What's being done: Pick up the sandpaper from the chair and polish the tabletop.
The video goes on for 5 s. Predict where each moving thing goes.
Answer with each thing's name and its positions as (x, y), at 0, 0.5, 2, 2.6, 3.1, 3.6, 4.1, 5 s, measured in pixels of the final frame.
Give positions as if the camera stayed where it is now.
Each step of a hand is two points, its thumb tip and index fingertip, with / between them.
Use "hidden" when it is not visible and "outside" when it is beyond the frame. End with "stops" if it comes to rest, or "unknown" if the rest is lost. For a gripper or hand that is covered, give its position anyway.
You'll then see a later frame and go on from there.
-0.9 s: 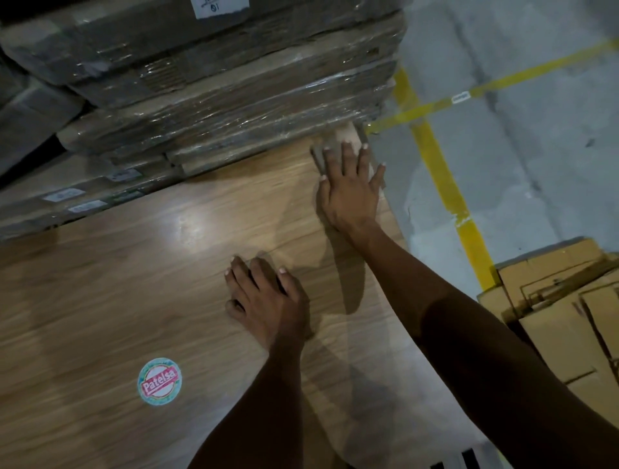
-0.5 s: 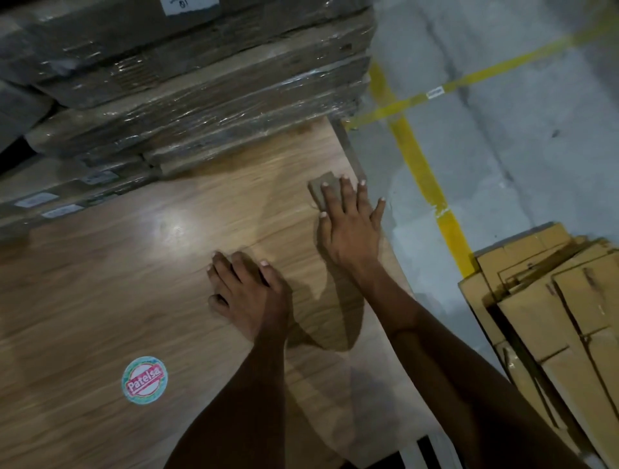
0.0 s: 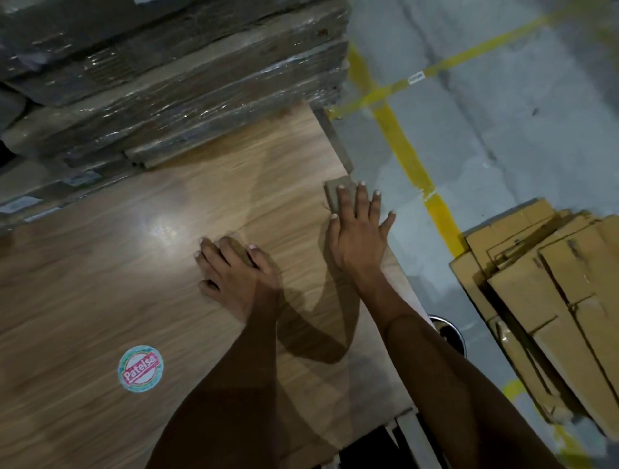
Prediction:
grey folded sandpaper: (341, 194) (349, 228) (384, 331) (428, 357) (437, 365) (339, 414) outside outside
left hand: (250, 249)/(224, 244) (268, 251)/(244, 241) (308, 340)/(296, 305) (300, 419)/(292, 366) (283, 468)/(274, 427) outside/(280, 447) outside outside
right hand: (339, 217)/(346, 190) (339, 253)/(350, 226) (380, 356)/(389, 322) (416, 380)/(433, 349) (427, 391)/(443, 358) (344, 440)/(346, 395) outside outside

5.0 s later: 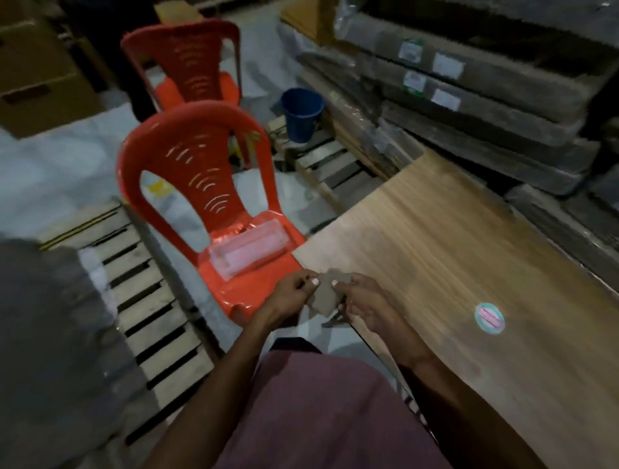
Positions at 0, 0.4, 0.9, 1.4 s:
grey folded sandpaper: (329, 291) (277, 251) (247, 233) (249, 245)
left hand: (314, 281)/(319, 283) (266, 256)/(265, 257) (235, 238)/(239, 236) (238, 256)/(235, 259)
right hand: (333, 281)/(333, 284) (287, 254)/(289, 249) unknown

